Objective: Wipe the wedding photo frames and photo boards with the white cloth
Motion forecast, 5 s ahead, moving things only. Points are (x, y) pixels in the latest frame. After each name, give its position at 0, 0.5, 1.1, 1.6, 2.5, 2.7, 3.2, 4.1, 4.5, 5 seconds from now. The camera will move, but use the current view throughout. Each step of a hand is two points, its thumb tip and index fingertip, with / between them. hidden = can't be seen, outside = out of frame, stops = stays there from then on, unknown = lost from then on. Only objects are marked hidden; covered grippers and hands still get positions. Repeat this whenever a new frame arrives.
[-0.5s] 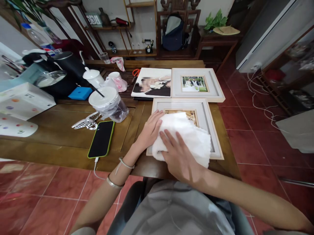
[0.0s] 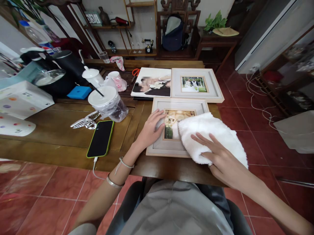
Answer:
white fluffy cloth: (212, 139) (227, 85) (198, 113) (200, 139) (207, 134) (201, 153) (190, 132) (226, 120) (189, 108) (181, 140)
left hand: (165, 123)/(168, 116) (164, 124)/(168, 116) (164, 124)/(168, 116) (165, 124)/(168, 116) (162, 120)/(166, 115) (162, 120)/(166, 115) (160, 117)/(165, 113) (163, 120)/(167, 115) (162, 119)/(165, 108) (158, 117)/(164, 108)
right hand: (217, 164)/(202, 163) (225, 119)/(217, 125) (202, 130)/(189, 126) (210, 158)/(206, 163) (208, 152)/(193, 148) (219, 175)/(198, 175) (185, 147)/(174, 147) (240, 134)/(228, 135) (182, 121)/(174, 117) (170, 163)/(163, 163)

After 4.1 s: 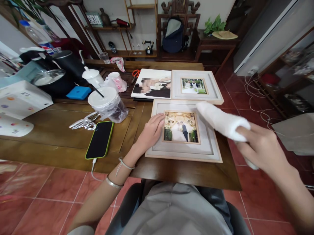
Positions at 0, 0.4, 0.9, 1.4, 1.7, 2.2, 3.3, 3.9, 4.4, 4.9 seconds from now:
white fluffy cloth: (226, 123) (189, 110) (181, 142) (211, 93) (170, 104) (202, 107) (198, 127) (239, 104) (204, 125) (199, 138)
left hand: (163, 121)/(167, 117) (162, 121)/(165, 110) (158, 119)/(164, 109) (165, 127)/(170, 120) (165, 127)/(169, 121) (165, 127)/(168, 120) (165, 126)/(168, 119) (165, 125)/(168, 118) (164, 122)/(168, 117) (163, 122)/(168, 117)
right hand: (239, 137)/(227, 137) (182, 122)/(174, 119) (170, 165)/(163, 165) (215, 109)/(202, 109) (173, 115)/(162, 116) (201, 119)/(191, 121) (200, 145)/(186, 137) (227, 116)/(229, 111) (202, 144)/(190, 138) (218, 148)/(207, 155)

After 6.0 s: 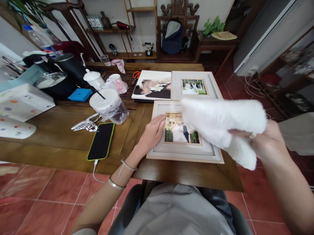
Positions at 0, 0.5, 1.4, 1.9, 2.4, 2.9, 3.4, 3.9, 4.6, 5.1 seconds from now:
white fluffy cloth: (225, 124) (185, 136) (208, 124) (181, 132) (195, 143) (171, 111) (176, 107) (219, 99) (198, 118) (193, 161)
left hand: (164, 122)/(168, 117) (163, 122)/(166, 114) (164, 123)/(167, 115) (159, 122)/(165, 111) (165, 126)/(169, 117) (165, 127)/(170, 123) (165, 127)/(171, 122) (165, 127)/(170, 122) (165, 127)/(169, 121) (164, 127)/(169, 119)
right hand: (235, 130)/(235, 140) (173, 154)/(166, 154) (212, 145)/(197, 138) (165, 149)/(161, 146) (215, 150)/(209, 161) (178, 122)/(164, 120) (180, 120)/(170, 117) (227, 111)/(218, 110) (201, 133)/(185, 127) (225, 177)/(198, 173)

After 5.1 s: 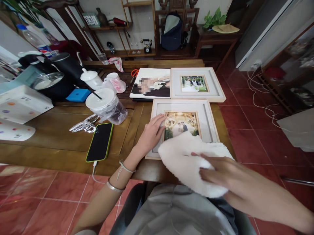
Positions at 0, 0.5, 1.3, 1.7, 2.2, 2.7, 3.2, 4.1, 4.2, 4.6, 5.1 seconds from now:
white fluffy cloth: (194, 162) (199, 107) (205, 139) (195, 107) (195, 135) (200, 127) (192, 120) (184, 107) (180, 111) (181, 143) (215, 87)
left hand: (164, 126)/(168, 118) (158, 127)/(167, 117) (157, 128)/(166, 117) (157, 128)/(167, 118) (157, 127)/(167, 117) (157, 128)/(167, 117) (156, 129)/(166, 116) (162, 123)/(159, 107) (162, 125)/(158, 106) (157, 122)/(158, 105) (164, 127)/(169, 120)
right hand: (227, 179)/(199, 175) (206, 121)/(194, 115) (228, 150)/(218, 157) (193, 121)/(182, 115) (193, 155)/(178, 148) (215, 139)/(196, 132) (191, 139)/(175, 134) (176, 120)/(165, 112) (170, 128)/(160, 121) (184, 168)/(165, 165) (218, 104)/(206, 105)

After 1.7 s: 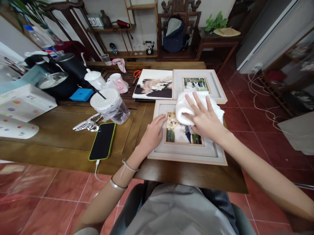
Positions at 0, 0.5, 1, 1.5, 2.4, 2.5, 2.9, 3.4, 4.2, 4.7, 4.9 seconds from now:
white fluffy cloth: (197, 108) (197, 136) (202, 128) (194, 121) (186, 108) (182, 112) (183, 144) (218, 89) (201, 104) (194, 110) (197, 110)
left hand: (159, 128)/(169, 118) (160, 127)/(169, 118) (159, 128)/(169, 118) (158, 129)/(168, 116) (165, 124)/(162, 107) (165, 125)/(161, 106) (161, 122)/(161, 106) (166, 127)/(171, 121) stops
right hand: (195, 122)/(184, 116) (195, 156)/(180, 148) (217, 140)/(198, 133) (193, 139)/(177, 134) (178, 121)/(167, 112) (172, 128)/(162, 121) (186, 168)/(167, 165) (220, 105)/(209, 106) unknown

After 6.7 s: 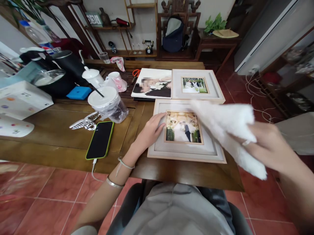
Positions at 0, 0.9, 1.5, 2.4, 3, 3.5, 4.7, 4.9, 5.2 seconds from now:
white fluffy cloth: (228, 128) (196, 119) (225, 101) (196, 148) (196, 112) (193, 146) (207, 126) (199, 100) (179, 112)
left hand: (165, 124)/(167, 114) (165, 125)/(169, 118) (155, 126)/(167, 115) (162, 126)/(169, 118) (158, 126)/(168, 118) (159, 125)/(168, 118) (163, 123)/(169, 117) (162, 122)/(165, 112) (159, 121)/(159, 106)
right hand: (241, 131)/(243, 141) (201, 137)/(183, 129) (232, 122)/(222, 122) (217, 166)/(193, 159) (197, 129)/(183, 122) (218, 160)/(203, 164) (230, 142)/(215, 145) (204, 119)/(191, 113) (168, 130)/(159, 121)

